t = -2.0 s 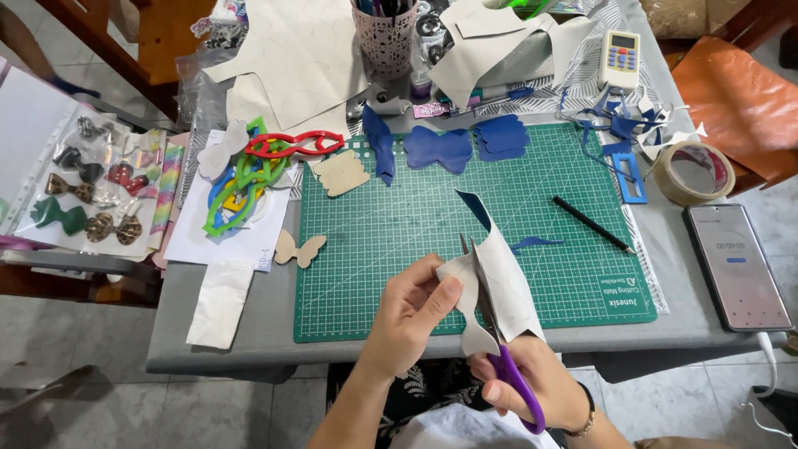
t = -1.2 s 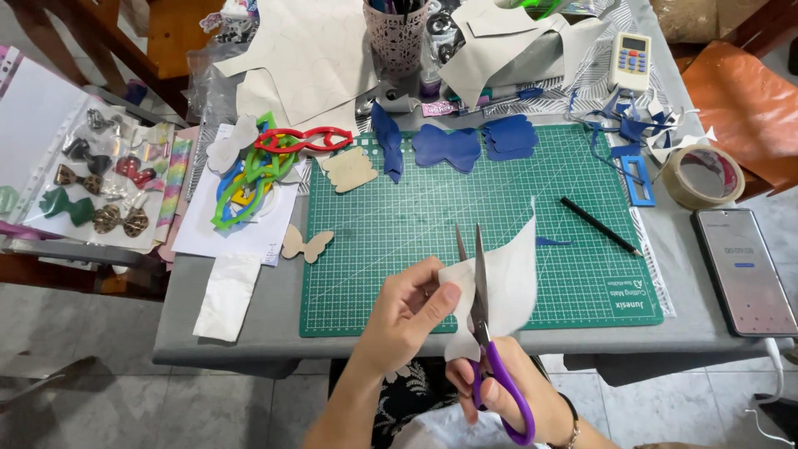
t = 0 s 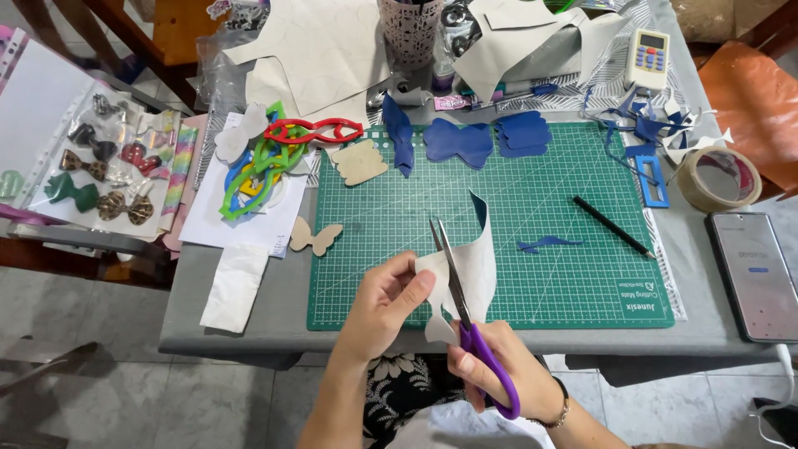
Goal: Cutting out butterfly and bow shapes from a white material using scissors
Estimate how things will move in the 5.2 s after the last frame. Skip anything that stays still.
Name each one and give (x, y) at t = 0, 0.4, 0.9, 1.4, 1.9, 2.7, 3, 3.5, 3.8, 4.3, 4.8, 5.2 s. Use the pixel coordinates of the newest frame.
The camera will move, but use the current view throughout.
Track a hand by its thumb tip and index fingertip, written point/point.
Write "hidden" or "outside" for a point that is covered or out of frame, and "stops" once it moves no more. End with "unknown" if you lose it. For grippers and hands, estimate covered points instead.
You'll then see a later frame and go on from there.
purple-handled scissors: (465, 322) (463, 295) (549, 271) (588, 270) (558, 321) (559, 332) (559, 333) (568, 327) (561, 323) (560, 321) (571, 307) (620, 302)
white sheet with traced bow outlines: (475, 264) (456, 250) stops
small bow cutout, blue with white back: (436, 294) (377, 256) (483, 298) (501, 264) (517, 263) (517, 270) (516, 271) (537, 283) (538, 287) (540, 282) (546, 269) (459, 288)
left hand: (431, 276)/(420, 297) (380, 256)/(385, 255) (430, 274)/(490, 267) (528, 268)/(525, 270) (545, 271)/(539, 276) (545, 277)/(539, 287) (544, 280)/(536, 289) (565, 275)/(559, 287) (567, 276)/(558, 290) (569, 272)/(562, 287) (574, 264)/(568, 275) (481, 283)/(488, 283)
right hand: (451, 357)/(466, 372) (439, 331)/(452, 334) (504, 296)/(510, 301) (548, 294)/(545, 300) (551, 368)/(544, 362) (547, 376)/(554, 376) (544, 379)/(553, 380) (552, 368)/(552, 371) (541, 357)/(536, 364) (538, 350)/(539, 362) (550, 327)/(545, 348) (632, 331)/(585, 341)

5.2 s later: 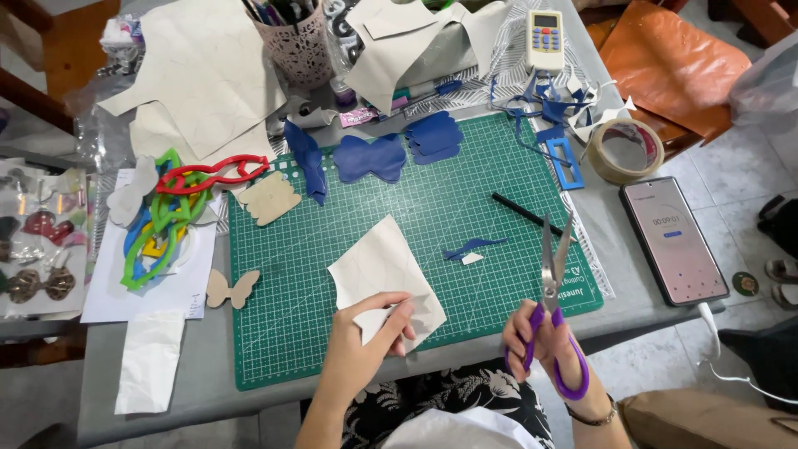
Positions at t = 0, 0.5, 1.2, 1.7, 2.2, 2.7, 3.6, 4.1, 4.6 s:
purple-handled scissors: (550, 297) (549, 299) (548, 296) (541, 302) (540, 300) (539, 299) (535, 302) (529, 307) (488, 323)
white sheet with traced bow outlines: (385, 274) (385, 274) (385, 274) (385, 274) (385, 274) (385, 274) (385, 274) (385, 290) (400, 283)
small bow cutout, blue with white back: (389, 316) (300, 217) (257, 216) (315, 229) (243, 156) (140, 175) (280, 190) stops
beige scalloped template: (268, 198) (268, 198) (268, 198) (268, 198) (281, 193) (182, 194) (165, 216) stops
left hand: (409, 306)/(420, 302) (317, 221)/(305, 181) (293, 245)/(265, 212) (332, 230)/(303, 193) (282, 202)/(238, 149) (188, 204)/(120, 151) (288, 202)/(275, 176) (384, 290)/(361, 250) (391, 300)/(371, 277)
right hand: (562, 328)/(527, 340) (544, 336)/(523, 342) (541, 332)/(521, 338) (528, 335)/(514, 336) (526, 333)/(514, 335) (523, 332)/(513, 336) (517, 332)/(509, 338) (506, 341)/(504, 344) (446, 365)/(468, 364)

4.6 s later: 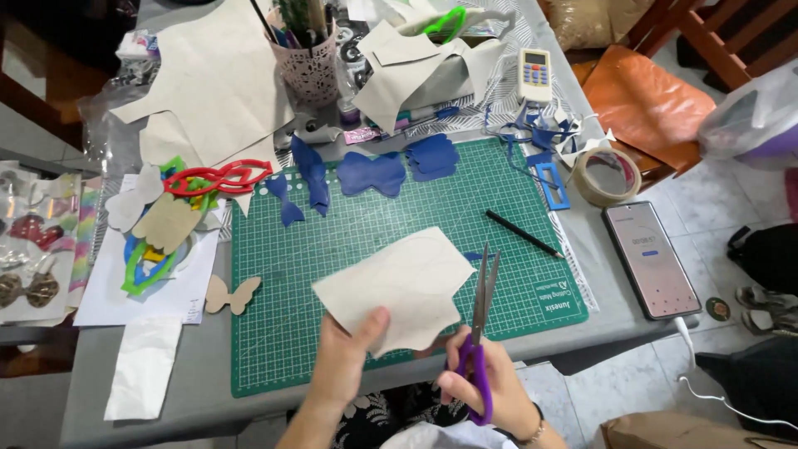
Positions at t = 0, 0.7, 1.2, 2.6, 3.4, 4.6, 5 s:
purple-handled scissors: (476, 333) (486, 280) (459, 352) (452, 360) (460, 359) stops
white sheet with traced bow outlines: (397, 291) (381, 295) (363, 286) (392, 288) (402, 291) stops
left hand: (385, 311)/(363, 291) (422, 315)/(420, 345) (407, 297)/(418, 302) (427, 313)/(437, 317) (436, 324)/(446, 340) (434, 335)/(436, 300) (432, 335)/(430, 299)
right hand: (438, 373)/(457, 373) (442, 313)/(464, 310) (453, 402)/(441, 389) (444, 412)/(449, 404) (452, 419)/(455, 406) (462, 415)/(467, 402) (459, 414)/(469, 402)

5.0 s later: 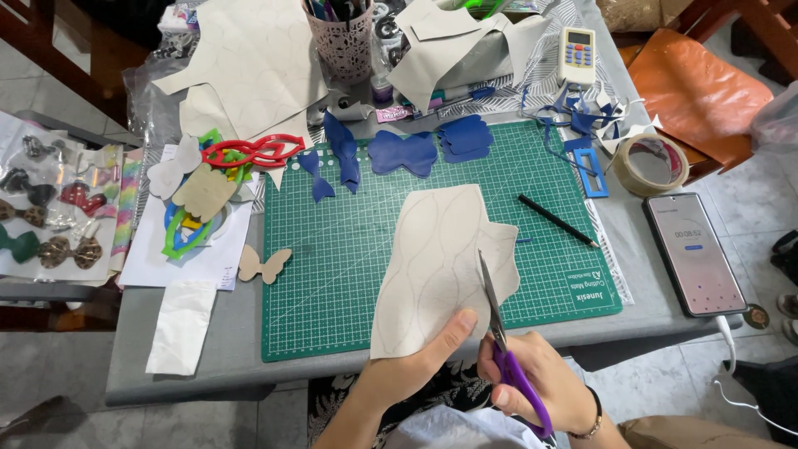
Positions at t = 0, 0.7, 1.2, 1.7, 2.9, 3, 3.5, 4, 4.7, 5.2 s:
purple-handled scissors: (499, 337) (498, 333) (500, 341) (500, 342) (505, 330) (504, 332) (508, 330) (514, 331) (515, 338) (511, 332)
white sheet with traced bow outlines: (439, 268) (439, 260) (446, 278) (446, 280) (464, 300) (463, 304) (464, 306) (464, 309) (456, 308) (456, 314)
left hand: (470, 313)/(468, 277) (458, 282)/(450, 255) (470, 293)/(457, 306) (470, 296)/(460, 304) (473, 305)/(466, 290) (476, 304)/(473, 291) (476, 305)/(475, 290) (473, 312)/(465, 304) (467, 309)/(456, 325) (470, 318)/(450, 343)
right hand: (494, 393)/(501, 384) (487, 385)/(496, 381) (470, 374)/(484, 377) (473, 370)/(492, 384) (495, 389)/(468, 382) (494, 388)/(469, 391) (492, 388)/(472, 393) (506, 387)/(479, 393) (498, 385)/(497, 388) (511, 389)/(504, 381)

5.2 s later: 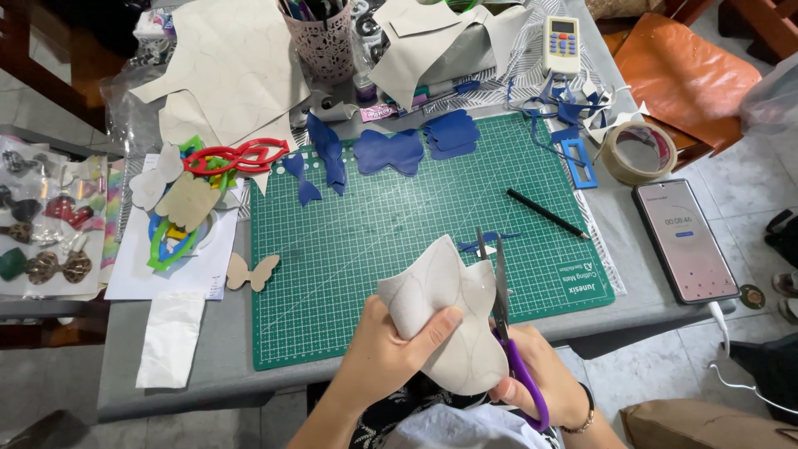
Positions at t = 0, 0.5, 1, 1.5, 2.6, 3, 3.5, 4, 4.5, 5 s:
purple-handled scissors: (501, 327) (503, 327) (500, 307) (496, 294) (505, 257) (512, 279) (474, 355) (471, 352) (480, 356) (482, 356)
white sheet with traced bow outlines: (445, 312) (442, 309) (440, 282) (438, 288) (416, 257) (392, 249) (389, 247) (412, 266) stops
thin white offcut strip: hidden hidden hidden hidden hidden (460, 276) (489, 315) stops
left hand: (459, 315)/(440, 341) (456, 312)/(428, 344) (454, 283)/(446, 293) (450, 287)/(445, 292) (431, 292)/(433, 288) (414, 280)/(421, 268) (413, 279)/(413, 252) (433, 302)/(434, 301) (439, 306)/(448, 313) (441, 309)/(451, 315)
right hand: (501, 386)/(497, 376) (493, 376)/(498, 380) (482, 344)/(496, 351) (481, 326)/(494, 341) (454, 283)/(466, 304) (486, 304)/(484, 308) (477, 416)/(484, 394) (476, 420)/(480, 390) (475, 418)/(490, 395) (474, 415)/(493, 395)

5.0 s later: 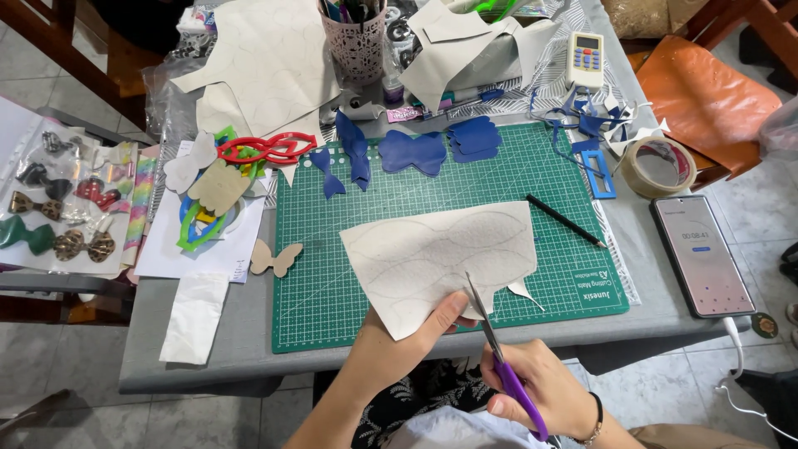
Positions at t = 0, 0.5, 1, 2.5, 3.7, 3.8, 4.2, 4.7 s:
purple-handled scissors: (496, 350) (487, 341) (491, 340) (496, 336) (487, 308) (486, 309) (486, 313) (490, 326)
white sheet with traced bow outlines: (439, 262) (436, 279) (439, 283) (460, 262) (475, 221) (474, 220) (473, 219) (498, 237)
left hand: (460, 301)/(469, 308) (481, 310)/(471, 296) (488, 314)/(478, 345) (483, 312)/(472, 292) (454, 276)/(442, 256) (454, 275)/(440, 253) (452, 277)/(444, 243) (461, 273)/(465, 217)
right hand: (488, 405)/(505, 391) (473, 392)/(473, 387) (474, 394)/(467, 390) (473, 381)/(476, 387) (488, 367)/(480, 356) (488, 367)/(482, 357) (485, 372)/(488, 363) (478, 379)/(488, 369)

